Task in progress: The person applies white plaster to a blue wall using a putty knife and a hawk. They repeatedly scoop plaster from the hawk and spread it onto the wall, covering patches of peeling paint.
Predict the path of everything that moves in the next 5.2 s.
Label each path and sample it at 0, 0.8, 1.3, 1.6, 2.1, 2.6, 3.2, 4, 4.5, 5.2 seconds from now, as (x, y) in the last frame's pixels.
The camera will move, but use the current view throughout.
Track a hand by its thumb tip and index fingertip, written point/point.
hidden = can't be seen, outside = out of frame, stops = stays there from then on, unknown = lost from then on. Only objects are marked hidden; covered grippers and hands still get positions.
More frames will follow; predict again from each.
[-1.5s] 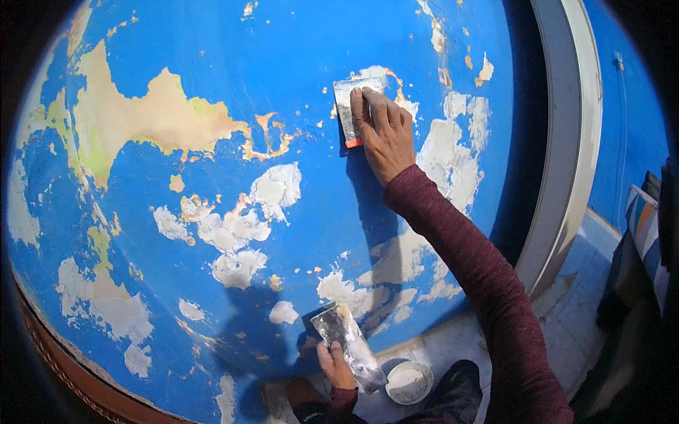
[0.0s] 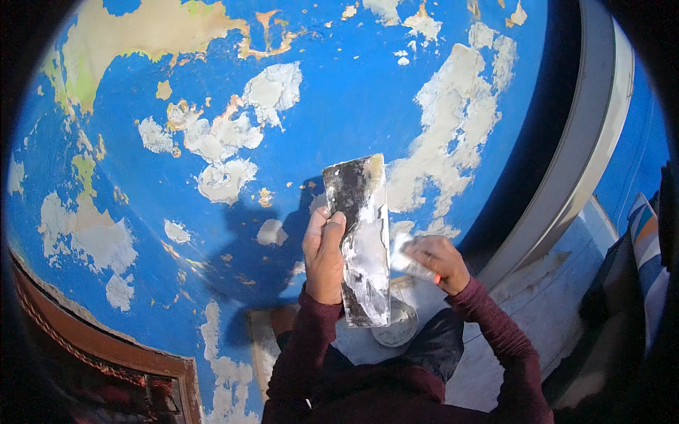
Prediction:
putty knife with orange grip: (414, 260) (406, 265) (452, 25) (387, 5) (408, 29) (363, 9) (374, 12) (369, 9) (364, 23) (381, 33)
rectangular metal plaster hawk: (359, 240) (330, 222) (334, 264) (335, 278) (337, 284) (339, 285) (337, 289) (338, 295) (340, 294) (340, 300)
left hand: (335, 215)/(342, 210) (318, 217)/(317, 204) (316, 262)/(317, 255) (322, 277)/(323, 271) (325, 281)/(325, 278) (328, 280)/(329, 277) (325, 287)/(326, 283) (326, 292)/(327, 288) (328, 290)/(329, 286) (328, 296)/(329, 292)
right hand: (422, 260)/(409, 246) (426, 270)/(397, 260) (454, 49)/(444, 22) (395, 26)/outside (414, 46)/(410, 10) (368, 30)/outside (381, 30)/outside (376, 30)/outside (373, 41)/(358, 5) (393, 49)/(382, 9)

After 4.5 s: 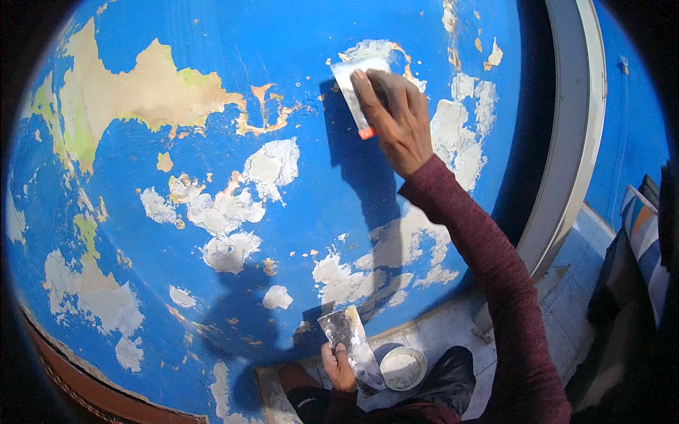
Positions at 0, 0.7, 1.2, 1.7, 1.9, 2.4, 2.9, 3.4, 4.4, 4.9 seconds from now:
putty knife with orange grip: (361, 93) (376, 101) (341, 119) (393, 61) (365, 101) (370, 72) (409, 279) (452, 330) (434, 361) (413, 359)
rectangular metal plaster hawk: (351, 349) (352, 354) (353, 355) (354, 357) (355, 357) (358, 356) (351, 359) (361, 363) (377, 375) (387, 382)
left hand: (339, 346)/(340, 342) (340, 351)/(340, 348) (343, 352)/(343, 348) (343, 355)/(345, 352) (343, 354)/(344, 351) (348, 352)/(348, 348) (341, 354)/(341, 352) (351, 349)/(354, 353) (367, 367)/(372, 367) (371, 378)/(374, 378)
right hand: (369, 109)/(355, 76) (387, 116)/(377, 78) (356, 133)/(337, 99) (397, 80)/(392, 46) (373, 116)/(365, 80) (381, 92)/(368, 56) (416, 292)/(410, 278) (458, 331)/(456, 326) (433, 362)/(434, 360) (415, 362)/(415, 355)

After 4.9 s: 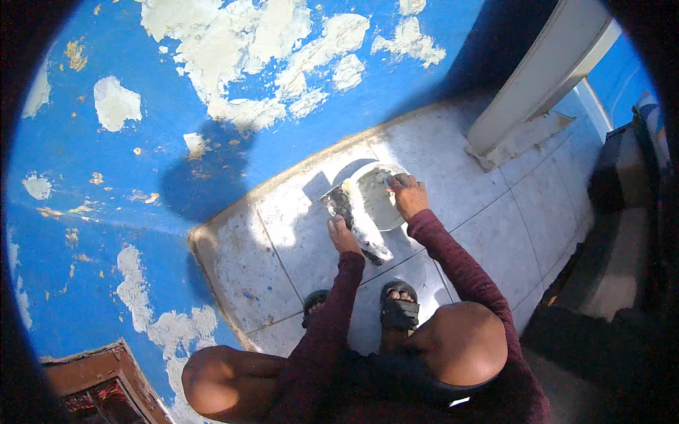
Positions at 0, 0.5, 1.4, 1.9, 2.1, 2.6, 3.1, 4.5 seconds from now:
putty knife with orange grip: (390, 187) (384, 191) (421, 178) (405, 196) (410, 189) (408, 185) (449, 176) hidden
rectangular metal plaster hawk: (356, 223) (361, 225) (362, 210) (374, 195) (369, 184) (364, 184) (339, 185) (32, 283)
left hand: (333, 217)/(339, 217) (340, 220)/(348, 222) (341, 197)/(348, 194) (343, 172)/(352, 179) (333, 166)/(344, 175) (332, 163)/(339, 174) (307, 173)/(316, 183) unknown
right hand: (393, 191)/(392, 180) (390, 198)/(386, 195) (427, 187)/(426, 166) (424, 208)/(408, 202) (428, 210)/(413, 202) (431, 213)/(403, 194) (466, 188)/(455, 165) unknown

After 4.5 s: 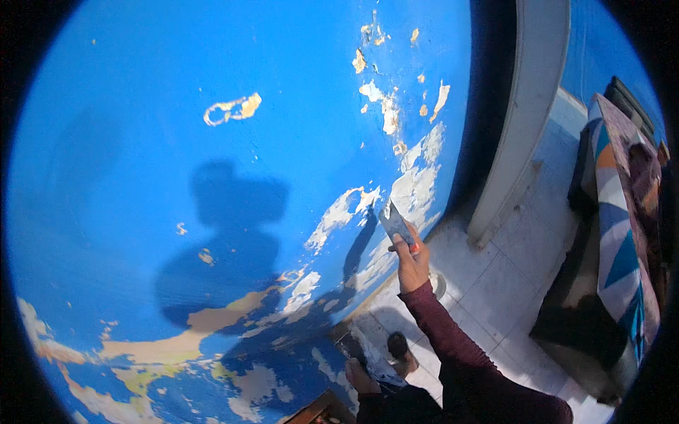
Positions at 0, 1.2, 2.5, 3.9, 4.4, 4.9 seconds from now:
putty knife with orange grip: (398, 225) (378, 227) (372, 217) (352, 240) (342, 232) (372, 210)
rectangular metal plaster hawk: (366, 355) (312, 365) stops
left hand: (352, 357)/(360, 356) (289, 365)/(295, 355) (285, 360)/(293, 358) (285, 363)/(292, 362) (290, 364)/(297, 363) (289, 363)/(296, 367)
right hand: (398, 236)/(395, 219) (370, 243)/(379, 215) (364, 238)/(374, 202) (361, 258)/(360, 225) (342, 255)/(351, 220) (373, 231)/(379, 198)

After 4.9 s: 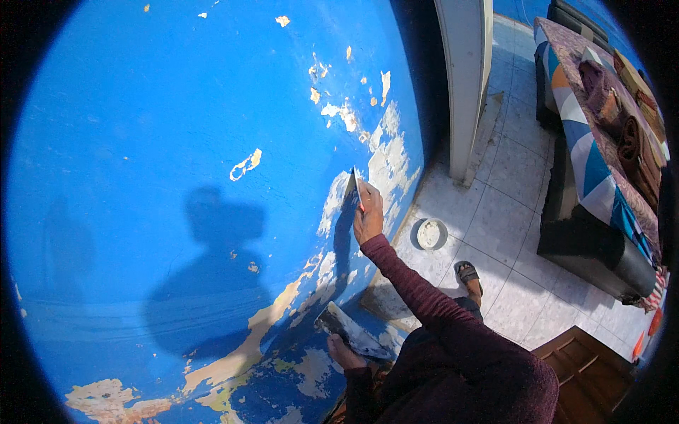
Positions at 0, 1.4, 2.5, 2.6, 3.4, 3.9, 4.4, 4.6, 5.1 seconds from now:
putty knife with orange grip: (358, 190) (342, 209) (391, 235) (397, 248) (403, 292) (278, 164) (297, 197) (303, 158) (281, 202)
rectangular metal plaster hawk: (352, 332) (352, 334) (359, 299) (356, 292) (327, 303) (329, 313) (320, 321) stops
left hand: (334, 335)/(341, 337) (334, 335)/(342, 337) (332, 296)/(340, 291) (328, 290)/(333, 283) (300, 304)/(310, 302) (307, 320)/(312, 315) (299, 323)/(308, 321) stops
right hand: (364, 206)/(360, 179) (341, 228)/(343, 196) (405, 244)/(393, 230) (409, 261)/(395, 251) (411, 294)/(385, 290) (300, 179)/(266, 157) (318, 208)/(285, 187) (319, 184)/(294, 147) (297, 215)/(266, 190)

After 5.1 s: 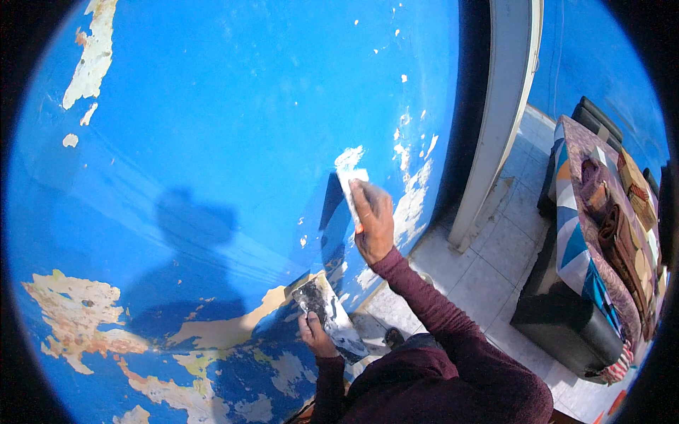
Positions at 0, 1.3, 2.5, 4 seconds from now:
putty knife with orange grip: (354, 195) (379, 183) (427, 258) (441, 174)
rectangular metal plaster hawk: (328, 315) (327, 324) (345, 311) (380, 313)
left hand: (310, 313)/(317, 314) (309, 320)/(315, 322) (326, 310)/(333, 310) (361, 319)/(370, 319)
right hand: (357, 210)/(351, 181) (381, 196)/(378, 167) (440, 256)/(429, 249) (447, 168)/(439, 154)

